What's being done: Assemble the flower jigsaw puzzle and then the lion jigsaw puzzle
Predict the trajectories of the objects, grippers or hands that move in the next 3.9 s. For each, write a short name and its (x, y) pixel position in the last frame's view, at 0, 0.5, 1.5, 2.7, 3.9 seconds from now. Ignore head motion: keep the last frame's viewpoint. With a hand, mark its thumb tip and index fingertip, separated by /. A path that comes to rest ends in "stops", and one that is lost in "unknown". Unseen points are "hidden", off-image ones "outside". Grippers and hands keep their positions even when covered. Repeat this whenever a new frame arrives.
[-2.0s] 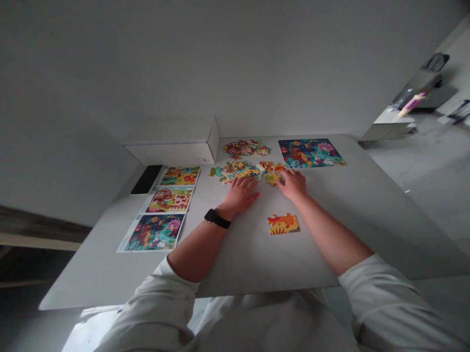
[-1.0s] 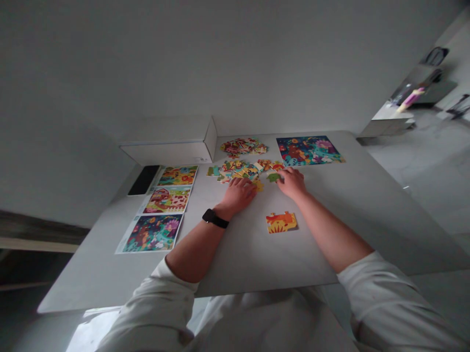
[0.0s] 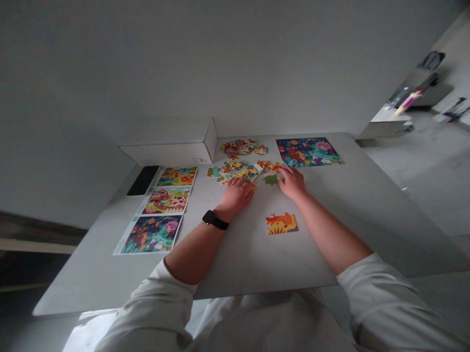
left hand: (251, 191)/(254, 187) (251, 191)/(255, 185) (251, 189)/(250, 180) (256, 194)/(258, 184) (248, 186)/(246, 174)
right hand: (280, 178)/(277, 169) (283, 178)/(279, 172) (272, 174)/(272, 171) (273, 175)/(271, 174) (260, 183)/(254, 178)

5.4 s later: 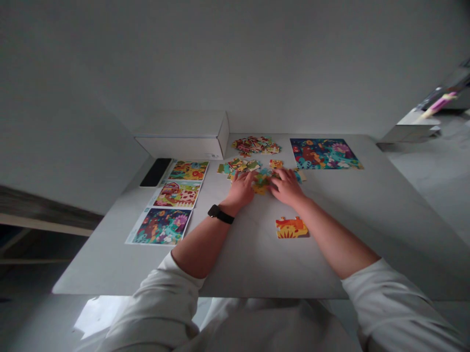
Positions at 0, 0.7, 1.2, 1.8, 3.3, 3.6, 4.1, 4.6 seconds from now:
yellow and grey puzzle piece: hidden hidden hidden hidden (232, 190) (231, 192) (230, 205) (238, 207)
left hand: (247, 189)/(258, 173) (242, 182)/(251, 164) (235, 181)/(237, 173) (233, 193)/(235, 182) (221, 182)/(233, 181) (227, 186)/(232, 179) (228, 193)/(223, 189) (236, 213)/(238, 206)
right hand: (269, 186)/(267, 181) (270, 186)/(267, 178) (269, 186)/(267, 181) (268, 191)/(265, 191) (272, 188)/(271, 190) (272, 188)/(271, 190) (272, 183)/(271, 185) (243, 176)/(236, 170)

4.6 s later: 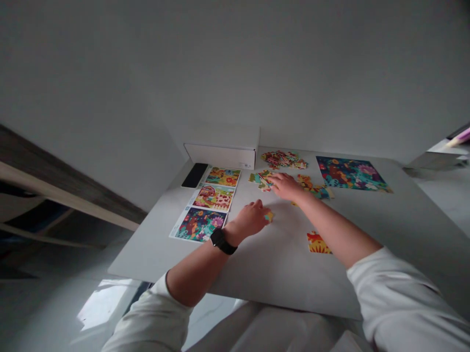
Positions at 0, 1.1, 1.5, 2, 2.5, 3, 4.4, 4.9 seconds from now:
yellow and brown puzzle piece: hidden hidden hidden (272, 185) (273, 190) (272, 194) (314, 213) (323, 222)
left hand: (267, 221)/(268, 214) (258, 190)/(265, 188) (259, 195)/(262, 192) (254, 192)/(259, 182) (267, 196)/(272, 188) (268, 200)/(269, 192) (314, 216)/(309, 209) (316, 244)/(326, 238)
right hand: (273, 186)/(266, 179) (279, 188)/(276, 184) (279, 189)/(275, 186) (276, 190)/(275, 182) (284, 191)/(277, 183) (294, 197)/(288, 192) (320, 217)/(317, 208) (324, 222)/(322, 218)

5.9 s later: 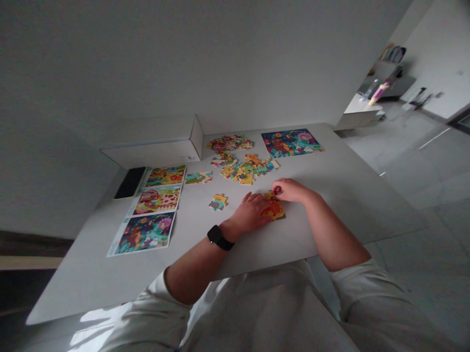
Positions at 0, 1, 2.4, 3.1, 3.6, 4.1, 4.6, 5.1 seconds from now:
yellow leaf-patterned puzzle piece: hidden hidden (221, 154) (250, 161) (260, 168) (266, 188) stops
left hand: (271, 218)/(272, 208) (217, 213)/(223, 210) (224, 157)/(225, 153) (247, 163)/(240, 165) (244, 168)/(241, 156) (275, 216)/(273, 207) (275, 216)/(271, 205) (275, 216)/(271, 204)
right hand: (276, 198)/(274, 195) (272, 184)/(270, 184) (264, 160)/(265, 165) (252, 162)/(255, 159) (259, 167)/(260, 163) (265, 189)/(266, 183) (271, 188)/(268, 185) (269, 188)/(266, 185)

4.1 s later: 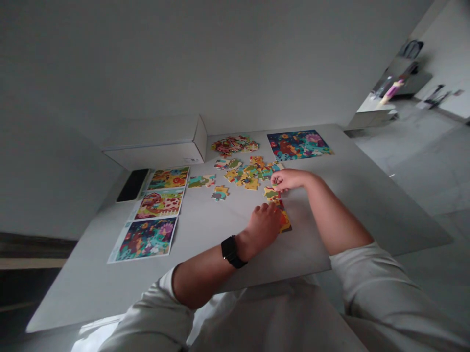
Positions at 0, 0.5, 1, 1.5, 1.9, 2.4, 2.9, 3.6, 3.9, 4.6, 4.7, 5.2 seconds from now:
assembled orange lion puzzle section: (281, 223) (281, 223) (281, 223) (281, 223) (278, 227) (268, 234) stops
yellow leaf-patterned puzzle piece: (272, 193) (272, 193) (272, 194) (272, 194) (271, 198) (268, 202) stops
left hand: (281, 223)/(279, 214) (281, 223)/(277, 211) (281, 223)/(277, 210) (281, 223)/(278, 211) (277, 228)/(275, 214) (266, 218)/(267, 204) (199, 192)/(202, 180) (205, 183)/(208, 177) (210, 177)/(211, 171) (241, 187)/(242, 182) (247, 189)/(249, 179) (245, 186)/(245, 181)
right hand: (271, 194)/(272, 187) (277, 193)/(273, 189) (275, 193)/(272, 190) (276, 195)/(273, 191) (276, 199)/(274, 194) (270, 197)/(270, 193) (260, 186)/(254, 184) (257, 190)/(250, 187) (266, 177)/(258, 175) (270, 176)/(269, 168) (266, 179)/(264, 171) (277, 173)/(275, 168)

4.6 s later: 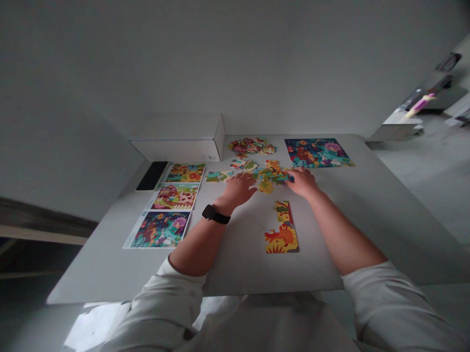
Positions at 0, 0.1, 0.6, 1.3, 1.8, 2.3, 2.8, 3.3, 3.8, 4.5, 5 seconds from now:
green puzzle piece: hidden hidden (279, 181) (280, 182) (283, 186) (285, 182) (281, 194) (281, 196) (281, 196) (289, 195) (289, 195)
left hand: (256, 189)/(256, 184) (261, 192)/(264, 183) (259, 189)/(259, 183) (260, 191)/(260, 191) (267, 195)/(270, 192) (274, 210)/(275, 207) (273, 207)/(275, 204) (274, 214)/(280, 204) (278, 216)/(281, 203) (288, 227)/(291, 200) (253, 193)/(254, 181)
right hand: (285, 181)/(284, 173) (281, 184)/(279, 175) (292, 179)/(290, 174) (281, 186)/(286, 179) (284, 193)/(285, 183) (284, 182)/(286, 178) (281, 194)/(281, 190) (283, 192)/(279, 189) (285, 194)/(281, 190) (297, 206)/(289, 195) (296, 216)/(290, 202)

